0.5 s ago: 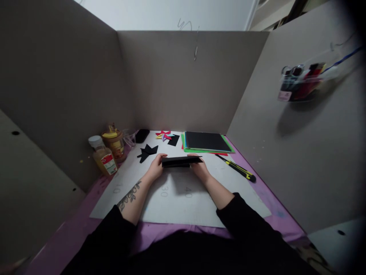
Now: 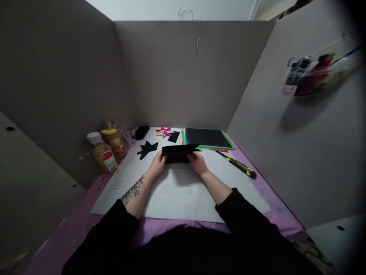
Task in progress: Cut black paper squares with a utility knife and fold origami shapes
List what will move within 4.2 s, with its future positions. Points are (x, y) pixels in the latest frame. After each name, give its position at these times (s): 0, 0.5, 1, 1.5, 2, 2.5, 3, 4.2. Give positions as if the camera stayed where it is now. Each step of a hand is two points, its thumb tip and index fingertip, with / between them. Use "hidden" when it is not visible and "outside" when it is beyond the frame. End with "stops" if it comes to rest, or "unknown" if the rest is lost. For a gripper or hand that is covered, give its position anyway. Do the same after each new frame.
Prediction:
black paper sheet: (178, 150) (178, 150) (178, 146) (177, 151) (176, 154) (171, 163) (171, 160) (178, 163)
black paper strip: (177, 159) hidden hidden hidden hidden (188, 154) hidden (175, 169)
left hand: (165, 156)/(168, 155) (168, 157)/(167, 160) (165, 158)/(164, 161) (163, 166)/(162, 169) (163, 168)/(163, 171) (162, 166)/(159, 170) (164, 167)/(160, 169) (160, 167)/(160, 169)
right hand: (189, 155)/(189, 158) (188, 156)/(190, 159) (190, 157)/(193, 161) (189, 162)/(190, 164) (190, 165)/(189, 163) (198, 156)/(196, 154) (189, 168)/(182, 161) (190, 165)/(190, 165)

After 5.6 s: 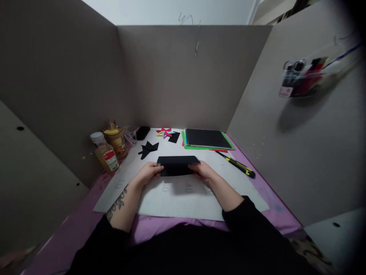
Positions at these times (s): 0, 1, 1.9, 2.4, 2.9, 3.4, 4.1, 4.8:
black paper sheet: (177, 164) (176, 156) (176, 157) (176, 162) (176, 163) (176, 156) (175, 156) (176, 162)

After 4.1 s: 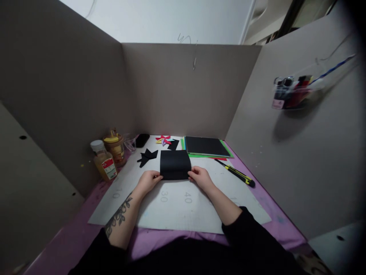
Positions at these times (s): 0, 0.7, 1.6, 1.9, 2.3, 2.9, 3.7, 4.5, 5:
black paper sheet: (175, 164) (175, 170) (174, 169) (177, 168) (178, 165) (177, 165) (180, 167) (184, 192) (184, 178)
left hand: (163, 177)/(157, 183) (164, 175)/(157, 179) (165, 175)/(165, 174) (168, 176)/(167, 175) (168, 176)/(167, 176) (168, 177)/(168, 177) (169, 178)/(170, 178) (168, 174)/(168, 175) (165, 179)/(168, 170)
right hand: (188, 172)/(192, 175) (188, 175)/(193, 176) (187, 175)/(190, 175) (186, 175)/(185, 173) (187, 176)/(185, 175) (186, 177)/(184, 177) (186, 176)/(185, 173) (188, 177)/(185, 173) (194, 175)/(189, 170)

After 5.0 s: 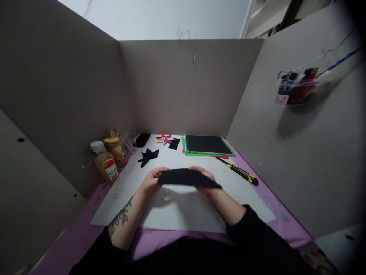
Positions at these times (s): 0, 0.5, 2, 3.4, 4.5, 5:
black paper sheet: (186, 178) (178, 159) (182, 161) (175, 159) (177, 163) (173, 157)
left hand: (166, 179)/(169, 170) (170, 170)/(167, 177) (170, 174)/(171, 173) (169, 169)/(168, 167) (169, 169)/(167, 168) (171, 164)/(171, 161)
right hand: (196, 175)/(190, 169) (190, 167)/(192, 172) (191, 168)/(191, 166) (190, 168)/(191, 160) (188, 169)/(191, 164) (180, 165)/(182, 163)

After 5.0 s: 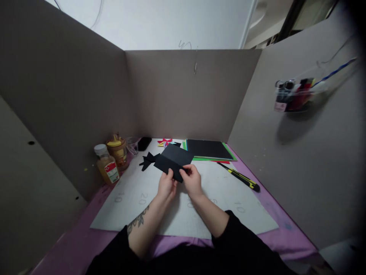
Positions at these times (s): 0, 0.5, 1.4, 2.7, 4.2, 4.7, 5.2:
black paper sheet: (174, 161) (181, 158) (181, 158) (175, 163) (178, 166) (175, 159) (179, 162)
left hand: (172, 168)/(172, 165) (180, 173)/(181, 170) (178, 171)/(178, 174) (162, 163)/(166, 163) (173, 167)/(172, 166) (168, 166)/(169, 163) (169, 169)/(173, 167)
right hand: (181, 169)/(183, 167) (187, 167)/(187, 166) (187, 168)/(186, 166) (182, 172)/(183, 171) (191, 171)/(191, 166) (188, 170)/(191, 171) (196, 168)/(197, 168)

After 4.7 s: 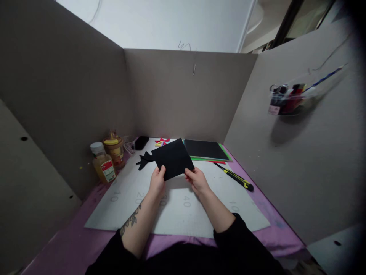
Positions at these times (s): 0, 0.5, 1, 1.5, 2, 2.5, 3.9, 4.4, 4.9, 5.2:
black paper sheet: (173, 159) (176, 162) (175, 171) (161, 160) (173, 161) (177, 163) (179, 160) (173, 158) (171, 163) (176, 160)
black paper strip: hidden hidden (179, 186) (197, 172) (206, 171) stops
left hand: (165, 165)/(167, 162) (166, 168)/(170, 167) (161, 164)/(165, 162) (148, 162)/(150, 160) (163, 164)/(167, 163) (169, 167)/(170, 164) (172, 171)/(163, 162) (175, 169)/(176, 170) (154, 164)/(152, 160) (147, 159)/(156, 159)
right hand: (185, 170)/(188, 171) (193, 168)/(194, 168) (187, 181)/(186, 175) (207, 166)/(208, 163) (189, 169)/(191, 162) (191, 168)/(193, 163) (194, 165)/(198, 172) (183, 171)/(186, 177) (181, 172)/(185, 179) (191, 168)/(196, 174)

